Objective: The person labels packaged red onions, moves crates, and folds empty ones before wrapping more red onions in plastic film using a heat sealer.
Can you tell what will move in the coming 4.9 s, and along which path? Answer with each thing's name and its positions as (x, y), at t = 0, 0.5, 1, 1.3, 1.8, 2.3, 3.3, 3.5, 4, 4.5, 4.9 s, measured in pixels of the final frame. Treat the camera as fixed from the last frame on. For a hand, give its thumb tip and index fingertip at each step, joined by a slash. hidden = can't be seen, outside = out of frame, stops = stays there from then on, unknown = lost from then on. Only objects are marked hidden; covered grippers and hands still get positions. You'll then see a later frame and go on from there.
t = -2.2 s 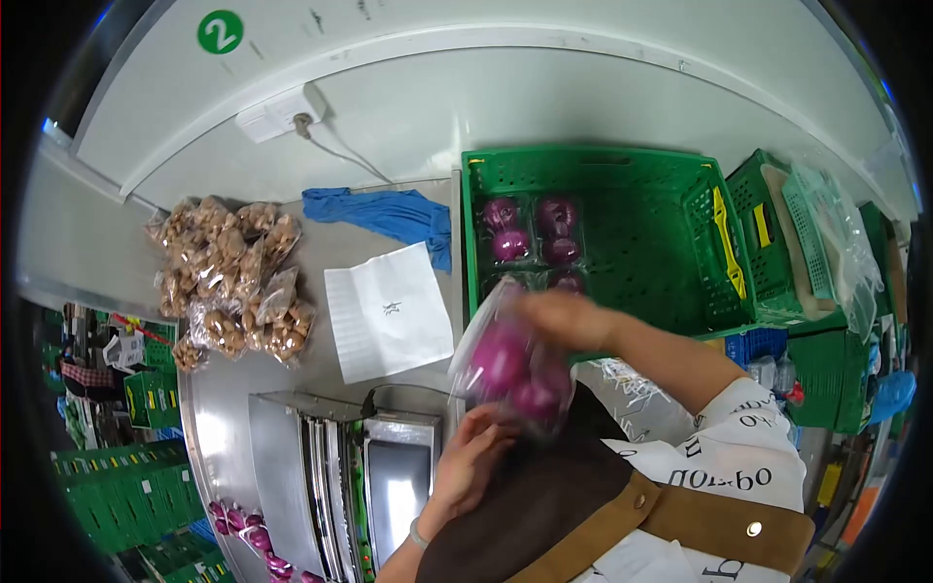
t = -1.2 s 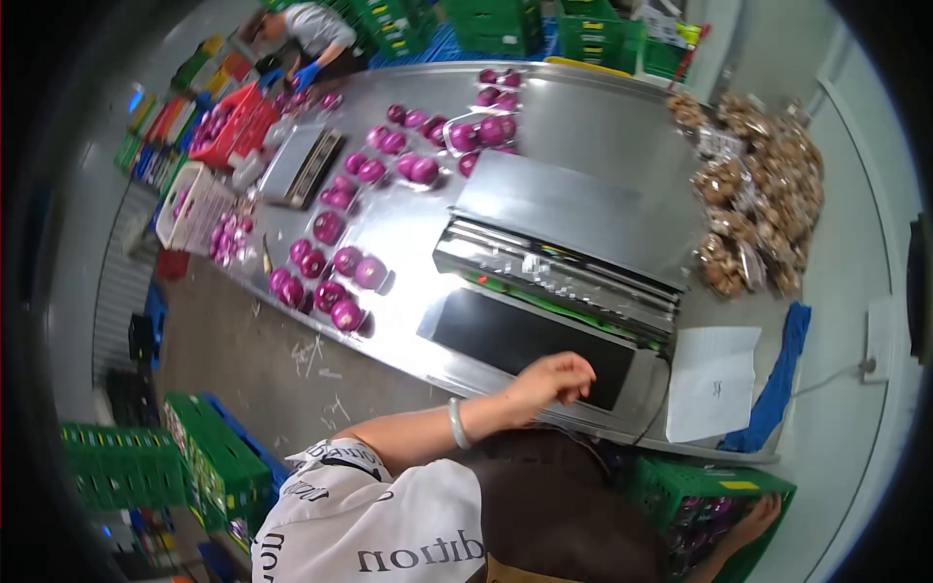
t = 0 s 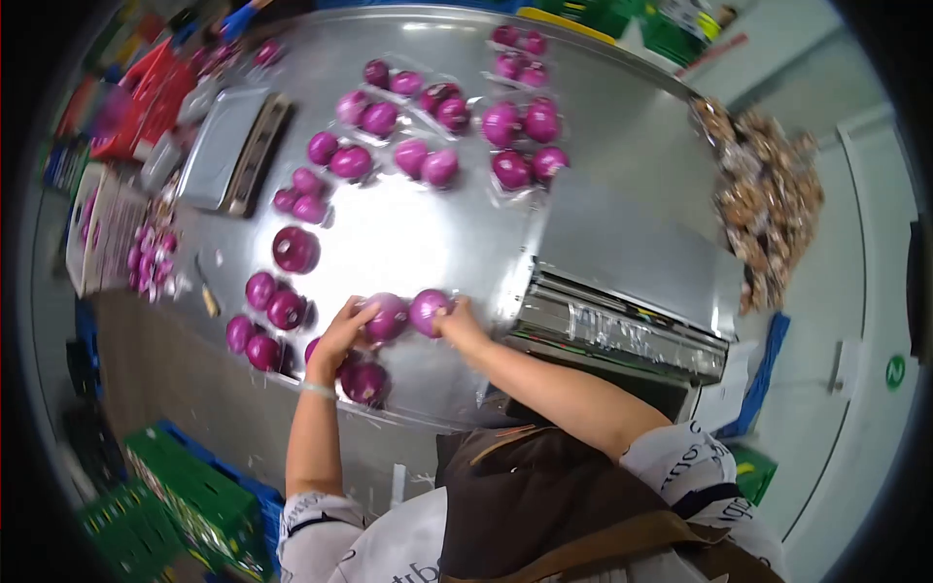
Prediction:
clear tray of two red onions: (407, 315) (603, 258) (673, 279) (673, 279) (673, 279) (668, 294) (626, 399) (630, 430) (614, 440) (675, 559) (688, 536)
clear plastic wrapping film: (624, 334) (624, 334) (624, 334) (625, 337) (698, 227) (652, 285) (624, 326) stops
left hand: (374, 305)/(373, 304) (575, 237)/(563, 234) (609, 286)/(598, 279) (589, 314)/(573, 315) (689, 185)/(683, 193) (675, 255)/(647, 263) (583, 384)/(571, 384) (572, 380)/(564, 383) (636, 415)/(648, 407) (702, 556)/(708, 545) (697, 527)/(695, 519)
right hand: (432, 317)/(449, 301) (660, 286)/(660, 251) (731, 343)/(737, 326) (699, 353)/(701, 358) (771, 261)/(766, 261) (721, 280)/(702, 278) (683, 403)/(682, 398) (704, 443)/(707, 440) (621, 449)/(630, 438) (680, 521)/(675, 512) (735, 538)/(727, 522)

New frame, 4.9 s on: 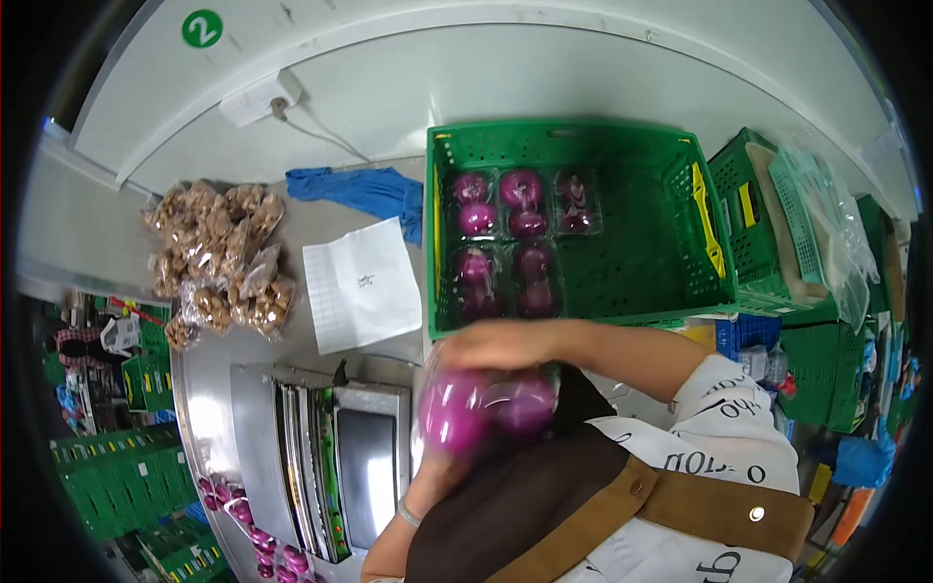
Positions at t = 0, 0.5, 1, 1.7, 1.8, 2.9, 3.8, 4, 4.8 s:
clear tray of two red onions: (488, 405) (634, 194) (619, 195) hidden hidden hidden hidden hidden hidden
clear tray of two red onions: outside outside outside outside outside (261, 534) (244, 486) (244, 486) (255, 490)
clear plastic wrapping film: (309, 466) (309, 466) (309, 466) (309, 466) (309, 466) (309, 466) (311, 482) (233, 495) (280, 467)
left hand: (463, 409)/(463, 395) (427, 366)/(422, 363) (394, 405)/(392, 404) outside outside (288, 560)/(269, 549) (299, 539)/(308, 541) (220, 566)/(226, 562) (248, 501)/(268, 495)
right hand: (457, 358)/(444, 359) (651, 161)/(640, 170) (626, 166)/(633, 157) outside outside (263, 507)/(251, 496) (285, 434)/(293, 430) (186, 433)/(195, 438) (238, 456)/(254, 449)

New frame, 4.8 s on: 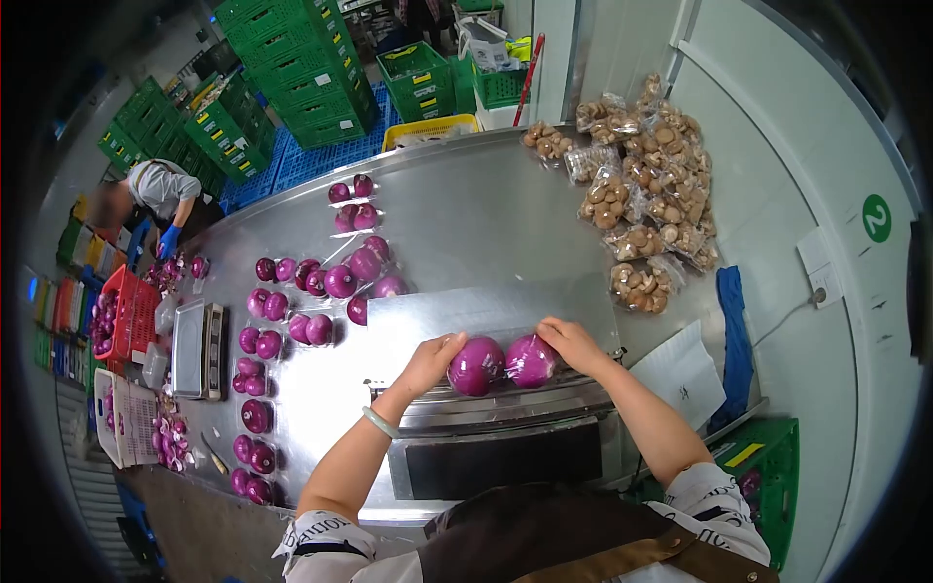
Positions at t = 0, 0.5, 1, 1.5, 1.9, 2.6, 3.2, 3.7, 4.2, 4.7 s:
clear tray of two red onions: (503, 364) (513, 478) (516, 479) (550, 492) outside (692, 576) (700, 549) (727, 542) hidden hidden
clear plastic wrapping film: (503, 359) (497, 396) stops
left hand: (461, 338)/(464, 352) (475, 449)/(468, 458) (435, 459)/(423, 464) (509, 453)/(518, 446) (586, 558)/(579, 547) (664, 559)/(668, 548) (709, 535)/(710, 534) (568, 485)/(570, 478) (279, 459)/(283, 454) (271, 416)/(277, 414)
right hand: (538, 328)/(538, 337) (549, 441)/(548, 442) (588, 457)/(593, 452) (607, 477)/(608, 474) (552, 558)/(541, 555) (727, 547)/(714, 536) (718, 548)/(713, 538) (738, 524)/(740, 521) (538, 520)/(530, 516) (447, 497)/(442, 492)

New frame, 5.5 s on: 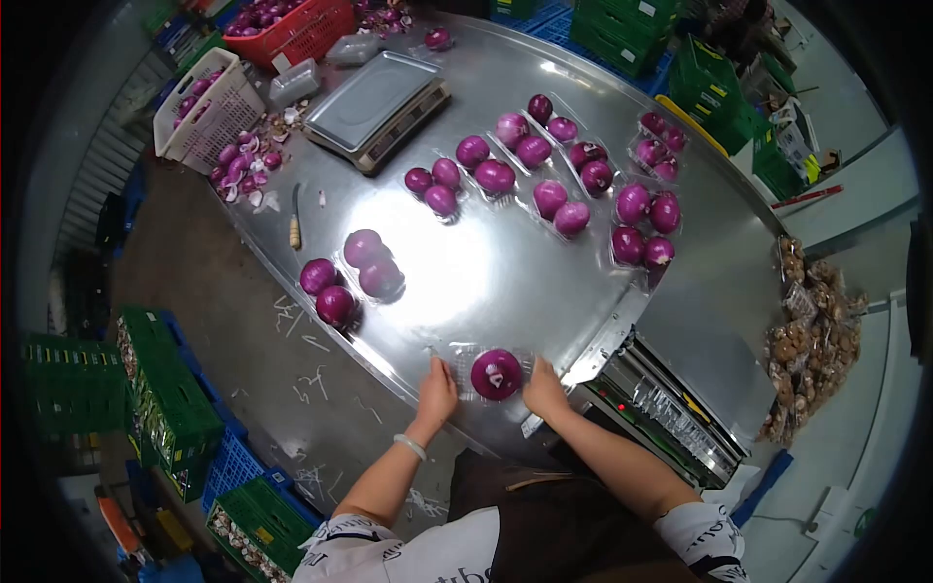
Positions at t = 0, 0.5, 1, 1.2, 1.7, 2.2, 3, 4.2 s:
clear tray with one large red onion: (493, 375) (479, 379) (732, 379) (730, 387) (729, 386) (729, 386) (706, 463) (618, 499)
clear plastic wrapping film: (663, 414) (663, 414) (663, 414) (663, 414) (661, 420) (757, 359) (684, 446) (606, 488)
left hand: (447, 378)/(445, 367) (426, 384)/(433, 359) (683, 364)/(695, 341) (692, 368)/(701, 348) (654, 386)/(644, 385) (768, 316)/(761, 322) (725, 422)/(697, 436) (636, 457)/(647, 455)
right hand: (525, 384)/(534, 357) (511, 398)/(519, 390) (739, 407)/(744, 402) (737, 413)/(741, 410) (716, 453)/(716, 458) (807, 401)/(803, 398) (752, 452)/(733, 456) (642, 528)/(646, 530)

